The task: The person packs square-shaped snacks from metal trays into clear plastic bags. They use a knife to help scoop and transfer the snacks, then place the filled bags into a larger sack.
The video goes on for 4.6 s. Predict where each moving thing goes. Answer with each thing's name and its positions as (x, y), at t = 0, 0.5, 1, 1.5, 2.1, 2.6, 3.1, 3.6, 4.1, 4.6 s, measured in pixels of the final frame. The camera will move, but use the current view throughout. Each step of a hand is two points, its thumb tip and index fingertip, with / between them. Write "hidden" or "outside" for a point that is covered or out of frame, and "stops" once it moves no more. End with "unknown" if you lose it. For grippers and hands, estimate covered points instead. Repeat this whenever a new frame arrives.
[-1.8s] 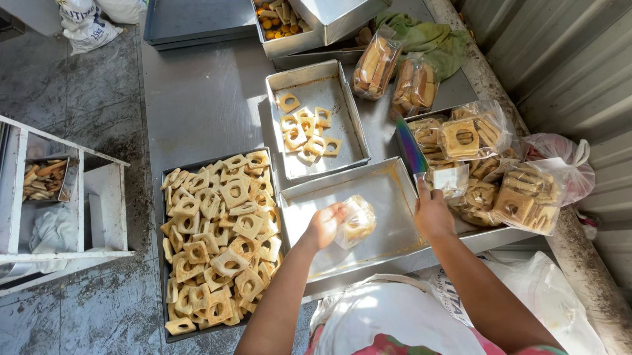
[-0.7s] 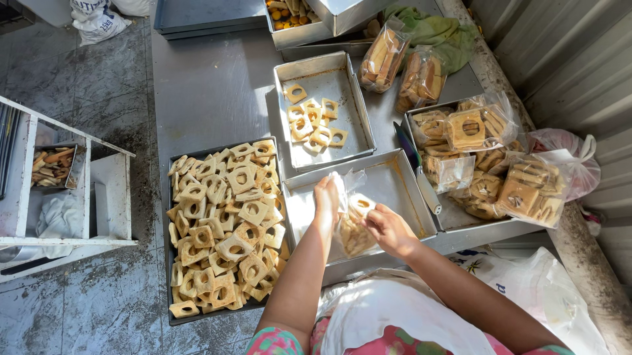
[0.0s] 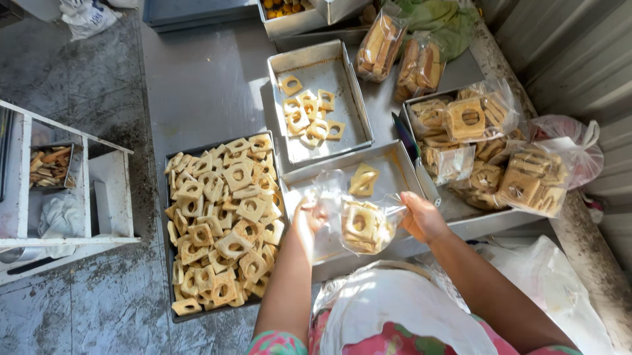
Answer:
clear plastic snack bag: (363, 221) (365, 213) (375, 210) (449, 222) hidden hidden hidden hidden hidden hidden
handful of square biscuits: hidden hidden hidden hidden hidden (361, 210) (353, 212) (320, 172) (314, 140) (314, 140)
handful of square biscuits: hidden hidden hidden hidden hidden hidden (378, 189) (370, 189) (374, 163) (344, 127)
left hand: (314, 192)/(321, 197) (326, 209)/(333, 213) (331, 205)/(336, 205) (409, 206)/(412, 204) (381, 188)/(383, 189) (349, 212)/(358, 202) (357, 223)/(356, 208) (315, 178)/(309, 174) (323, 177)/(319, 171) (320, 205)/(316, 199)
right hand: (406, 198)/(400, 204) (389, 198)/(368, 207) (407, 206)/(386, 208) (489, 244)/(491, 235) (525, 282)/(524, 279) (534, 261)/(534, 261) (387, 197)/(380, 173) (374, 194)/(376, 174) (377, 174)/(377, 160) (354, 142)/(352, 123)

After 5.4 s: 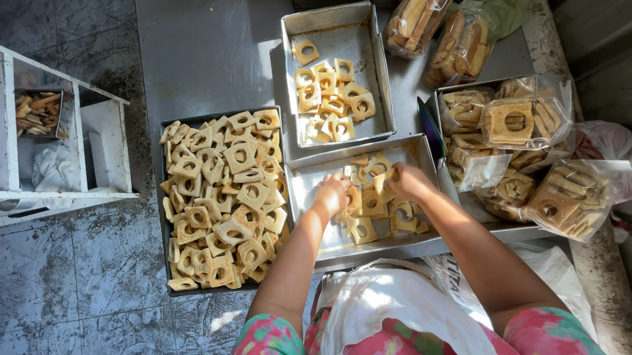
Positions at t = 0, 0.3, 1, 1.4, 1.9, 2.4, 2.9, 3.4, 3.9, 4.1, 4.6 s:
iridescent kitchen knife: (436, 146) (436, 146) (436, 146) (436, 146) (436, 146) (428, 145) (482, 126) (589, 194) (533, 200) (492, 204) (402, 173)
clear plastic snack bag: (524, 120) (524, 120) (524, 120) (524, 120) (524, 120) (524, 120) (524, 120) (563, 107) (481, 116) (439, 117) (404, 181)
handful of square biscuits: (350, 200) (361, 214) (330, 117) (324, 121) hidden hidden hidden hidden hidden hidden hidden
handful of square biscuits: (386, 181) (380, 188) (371, 113) (355, 108) (355, 108) hidden hidden hidden hidden hidden hidden
left hand: (349, 200)/(353, 189) (359, 211)/(366, 201) (328, 124)/(320, 114) (330, 169)/(328, 161) (346, 209)/(347, 202) (374, 195)/(374, 187) (432, 164)/(431, 158) (598, 128)/(591, 102) (493, 105)/(503, 94) (457, 123)/(464, 111) (418, 201)/(420, 196)
right hand: (392, 185)/(394, 169) (382, 193)/(389, 178) (386, 108)/(387, 103) (367, 232)/(360, 215) (383, 188)/(384, 178) (433, 193)/(437, 177) (487, 195)/(502, 160) (562, 265)/(569, 254) (533, 262)/(552, 242) (499, 265)/(516, 241) (431, 230)/(441, 207)

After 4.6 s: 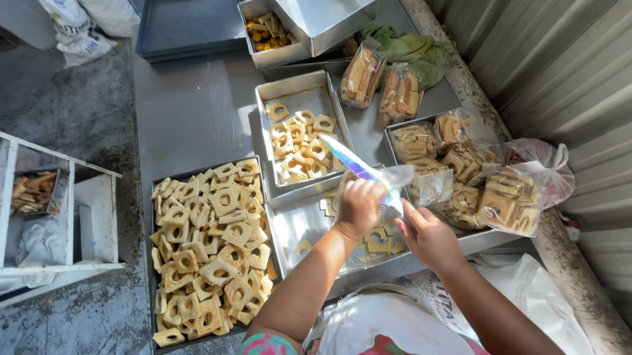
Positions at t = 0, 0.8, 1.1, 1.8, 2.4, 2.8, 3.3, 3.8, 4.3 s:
iridescent kitchen knife: (366, 175) (370, 196) (422, 164) (455, 148) stops
clear plastic snack bag: (373, 192) (358, 211) (337, 199) (347, 210) (346, 214) (339, 221) (338, 225) (352, 223) (353, 230)
left hand: (383, 197)/(384, 191) (350, 207)/(351, 205) (344, 211)/(347, 207) (329, 201)/(332, 200) (350, 214)/(341, 205) (333, 201)/(332, 198) (304, 196)/(303, 195) (314, 222)/(317, 221) (311, 214)/(314, 217)
right hand: (400, 223)/(404, 202) (410, 224)/(408, 205) (442, 199)/(449, 191) (370, 219)/(374, 203) (349, 214)/(346, 206) (341, 227)/(342, 209) (363, 213)/(369, 207) (382, 202)/(374, 206) (373, 213)/(358, 221)

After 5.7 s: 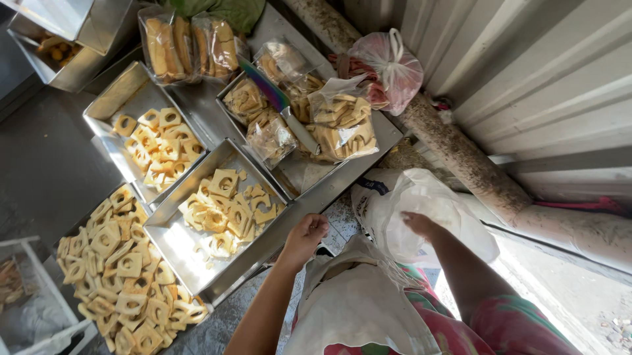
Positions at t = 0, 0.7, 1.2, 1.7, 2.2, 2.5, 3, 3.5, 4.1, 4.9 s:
handful of square biscuits: hidden hidden hidden (185, 236) (167, 210) (129, 182) hidden hidden hidden hidden
handful of square biscuits: hidden hidden hidden (238, 220) (172, 164) (121, 134) hidden hidden hidden hidden
left hand: (325, 227)/(325, 223) (247, 280)/(250, 276) (194, 272)/(185, 265) (198, 241)/(178, 227) (167, 212)/(157, 210) (132, 187)/(125, 188) (185, 233)/(168, 215) (178, 233)/(167, 224) (137, 183)/(130, 181) (182, 242)/(174, 233)
right hand: (400, 212)/(398, 209) (436, 194)/(456, 190) (255, 232)/(260, 222) (238, 216)/(241, 213) (166, 162)/(172, 162) (171, 166)/(172, 164) (226, 191)/(220, 177) (200, 208)/(204, 203) (155, 158)/(158, 143) (204, 200)/(196, 195)

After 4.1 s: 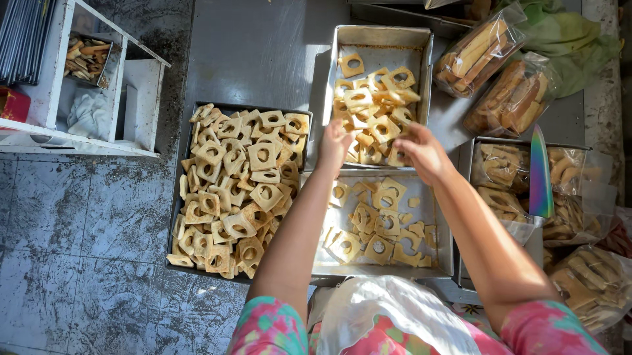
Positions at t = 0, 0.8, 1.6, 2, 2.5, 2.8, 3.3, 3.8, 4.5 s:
clear plastic snack bag: (589, 287) (589, 287) (589, 287) (589, 287) (589, 287) (589, 287) (589, 287) (589, 287) (589, 273)
handful of square biscuits: hidden (334, 209) (338, 220) (361, 115) (362, 110) hidden hidden hidden hidden
handful of square biscuits: hidden (398, 211) (391, 232) (403, 113) (392, 101) hidden hidden hidden hidden
left hand: (352, 135)/(343, 124) (329, 209)/(330, 196) (332, 217)/(332, 207) (356, 118)/(345, 102) (331, 191)/(333, 183) (334, 204)/(338, 196) (372, 124)/(367, 116) (371, 217)/(379, 209) (388, 230)/(394, 210)
right hand: (402, 142)/(407, 126) (401, 215)/(401, 206) (390, 236)/(384, 223) (405, 113)/(411, 105) (394, 186)/(403, 168) (396, 205)/(409, 199) (408, 235)/(410, 228) (400, 249)/(411, 231) (570, 288)/outside

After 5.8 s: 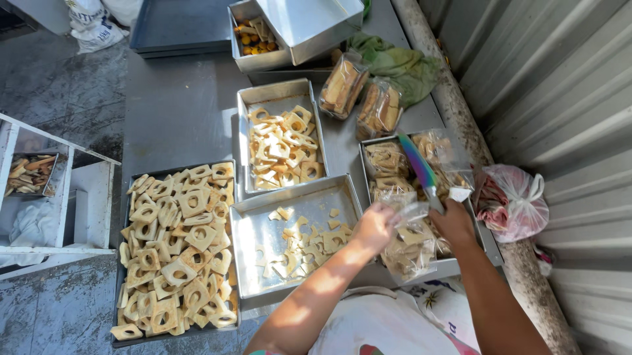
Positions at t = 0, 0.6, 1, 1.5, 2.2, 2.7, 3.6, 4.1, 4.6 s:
iridescent kitchen knife: (423, 173) (364, 244) (366, 251) (347, 222) (341, 200) (398, 172) (404, 185) stops
clear plastic snack bag: (408, 240) (326, 198) (323, 197) (334, 202) (330, 213) (308, 216) (328, 219) (317, 222) (326, 232)
left hand: (395, 220)/(398, 217) (297, 191)/(294, 193) (293, 204)/(291, 202) (317, 234)/(322, 229) (290, 230)/(290, 225) (271, 224)/(270, 222) (295, 201)/(296, 210) (274, 210)/(270, 207) (269, 214)/(275, 220)
right hand: (431, 210)/(442, 207) (392, 298)/(399, 281) (389, 303)/(396, 286) (371, 274)/(377, 255) (384, 225)/(392, 216) (411, 205)/(425, 188) (293, 234)/(301, 237) (326, 230)/(334, 239) (343, 215)/(346, 212)

